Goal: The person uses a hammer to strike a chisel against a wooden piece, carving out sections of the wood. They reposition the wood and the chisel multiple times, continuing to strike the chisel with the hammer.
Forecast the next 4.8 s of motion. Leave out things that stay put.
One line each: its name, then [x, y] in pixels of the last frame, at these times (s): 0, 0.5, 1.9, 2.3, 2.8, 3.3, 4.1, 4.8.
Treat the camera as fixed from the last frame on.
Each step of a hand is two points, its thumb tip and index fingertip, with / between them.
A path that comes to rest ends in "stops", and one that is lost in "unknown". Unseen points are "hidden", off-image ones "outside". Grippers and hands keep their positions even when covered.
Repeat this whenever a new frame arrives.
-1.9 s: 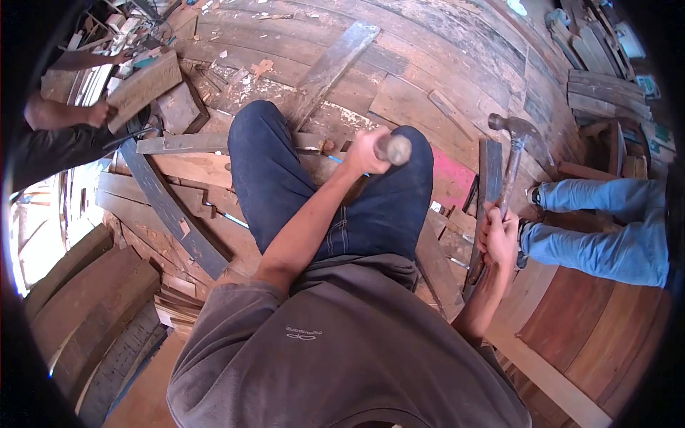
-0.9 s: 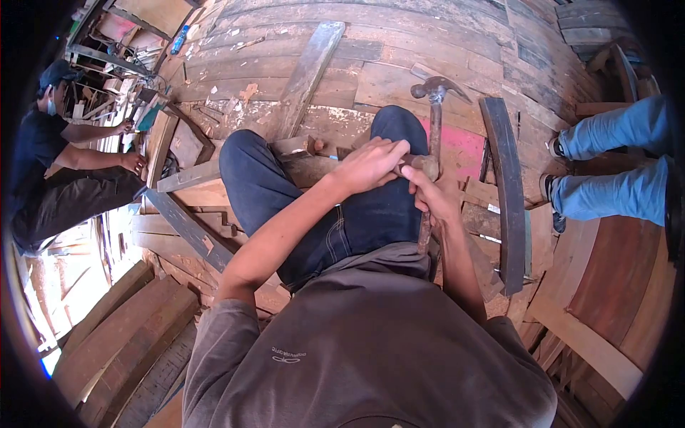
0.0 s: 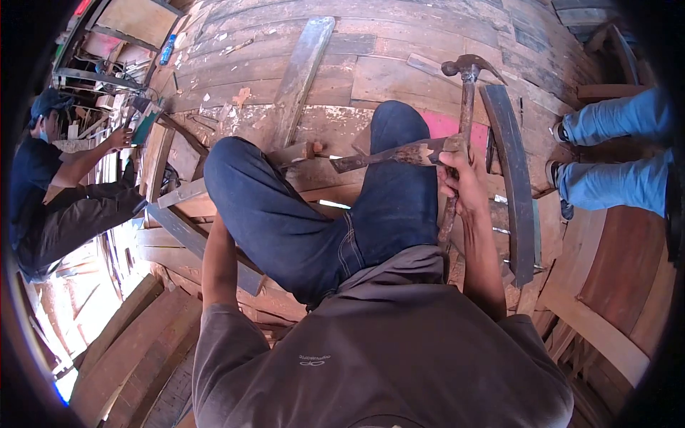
claw hammer: [464, 128] [460, 127] [447, 129] [447, 132] [426, 125] [392, 129] [369, 139] [349, 131]
wooden-handled chisel: [398, 155] [401, 157] [387, 162] [386, 169] [368, 155] [356, 146] [340, 159] [324, 145]
dark wooden piece with notched end: [203, 186] [205, 188] [204, 197] [208, 193] [224, 186] stops
left hand: [236, 176]/[231, 170] [243, 186]/[237, 181] [246, 185]/[240, 179] [250, 180]/[245, 173] [225, 158]/[219, 148] [356, 166]/[350, 133] [354, 163]/[345, 151] [340, 144]/[329, 135]
right hand: [442, 153]/[444, 150] [439, 152]/[446, 149] [428, 154]/[429, 154] [426, 159]/[434, 161] [398, 151]/[406, 150] [357, 145]/[371, 143] [345, 151]/[363, 160] [328, 145]/[348, 153]

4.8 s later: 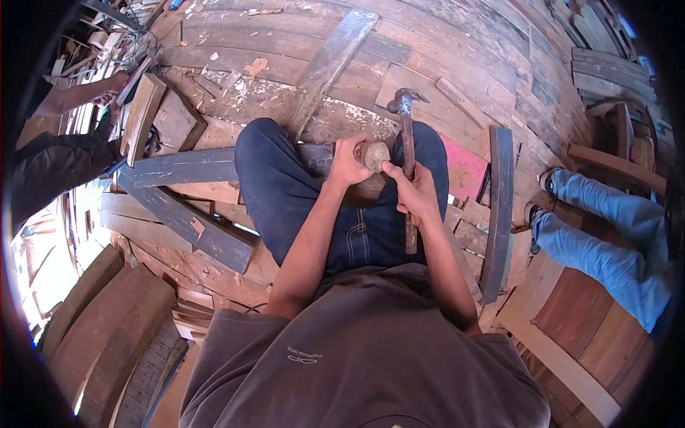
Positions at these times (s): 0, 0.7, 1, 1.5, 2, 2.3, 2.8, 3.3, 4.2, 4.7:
claw hammer: [409, 155] [423, 162] [424, 167] [421, 167] [420, 167] [418, 167] [392, 176] [536, 163] [510, 132] [461, 148]
wooden-handled chisel: [366, 155] [323, 116] [320, 116] [321, 117] [323, 119] [330, 125] [336, 134] [341, 135] [321, 125] [318, 120]
left hand: [384, 159]/[372, 146] [344, 106]/[336, 106] [340, 104]/[334, 109] [341, 108]/[334, 111] [344, 108]/[335, 115] [355, 119]/[342, 127] [357, 132]/[352, 126] [358, 136]/[352, 127] [346, 124]/[338, 121] [342, 119]/[336, 117]
right hand: [386, 163]/[401, 176] [404, 168]/[412, 184] [405, 173]/[414, 191] [402, 174]/[410, 192] [399, 174]/[409, 192] [400, 175]/[407, 192] [390, 196]/[405, 211] [472, 169]/[455, 173] [490, 157]/[485, 194] [450, 174]/[454, 197]

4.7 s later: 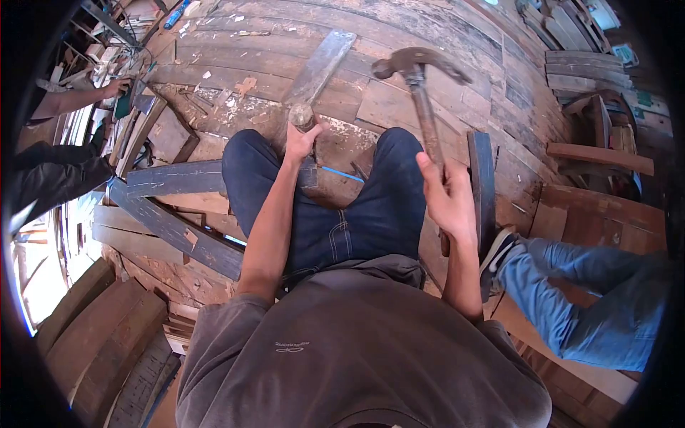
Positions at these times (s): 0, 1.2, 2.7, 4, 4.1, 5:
claw hammer: [429, 134] [375, 118] [473, 107] [438, 147] [439, 147] [434, 42]
wooden-handled chisel: [304, 127] [316, 135] [301, 132] [303, 123] [304, 121] [318, 120]
right hand: [421, 157]/[428, 179] [377, 137]/[388, 143] [457, 124]/[457, 150] [433, 164]/[437, 185] [433, 164]/[438, 185] [422, 59]/[434, 93]

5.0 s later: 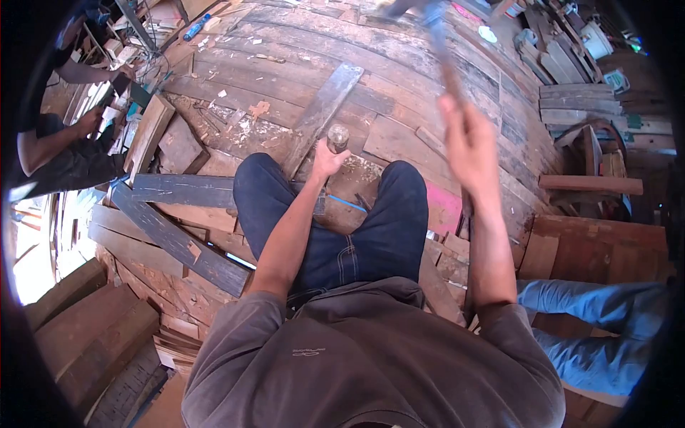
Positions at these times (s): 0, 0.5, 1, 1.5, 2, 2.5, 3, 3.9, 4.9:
claw hammer: [453, 88] [434, 116] [382, 169] [495, 103] [508, 156] [442, 195] [500, 190] [504, 195] [488, 185]
wooden-handled chisel: [334, 149] [334, 152] [335, 155] [338, 156] [326, 153] [414, 213] [452, 197] [452, 207] [438, 197]
dark wooden piece with notched end: [225, 192] [225, 192] [225, 192] [225, 192] [225, 192] [225, 192] [240, 184] [246, 182] [227, 182]
left hand: [347, 150]/[342, 144] [350, 157]/[344, 142] [349, 163]/[342, 153] [351, 161]/[344, 152] [343, 157]/[340, 152] [415, 221]/[412, 205] [302, 212]/[305, 185] [307, 174]/[314, 158] [314, 190]/[314, 170]
right hand: [443, 102]/[449, 130] [430, 133]/[435, 147] [385, 184]/[393, 195] [466, 114]/[458, 132] [490, 166]/[490, 173] [419, 217]/[425, 209] [479, 202]/[484, 203] [483, 210]/[485, 206] [465, 197]/[470, 198]

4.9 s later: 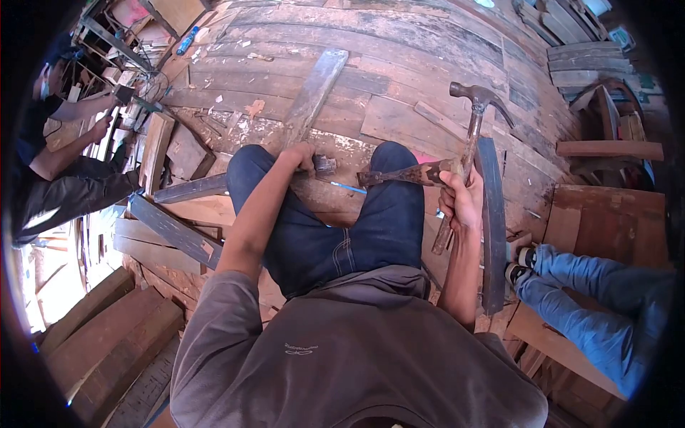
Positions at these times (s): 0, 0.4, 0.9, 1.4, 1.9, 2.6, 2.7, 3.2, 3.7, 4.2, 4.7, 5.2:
claw hammer: [470, 155] [446, 146] [439, 143] [447, 157] [441, 155] [405, 153] [405, 157] [441, 139] [443, 147] [428, 148] [420, 145] [413, 144]
wooden-handled chisel: [413, 174] [394, 168] [384, 172] [393, 177] [384, 179] [376, 179] [370, 182] [296, 136] [305, 114] [308, 110] [316, 120] [310, 128]
left hand: [308, 179]/[308, 159] [310, 172]/[310, 155] [315, 159]/[314, 146] [316, 149]/[313, 143] [334, 160]/[344, 137] [389, 185]/[379, 164] [391, 185]/[377, 168] [323, 130]/[307, 130] [324, 107]/[318, 102] [322, 106]/[318, 103] [338, 113]/[331, 113] [335, 117]/[327, 126]
right hand: [443, 171]/[451, 172] [419, 163]/[427, 162] [411, 160]/[423, 164] [419, 170]/[428, 171] [414, 168]/[422, 173] [381, 172]/[395, 174] [388, 171]/[403, 178] [427, 149]/[437, 161] [429, 156]/[435, 169] [411, 159]/[420, 167] [403, 159]/[414, 172] [395, 157]/[407, 169]

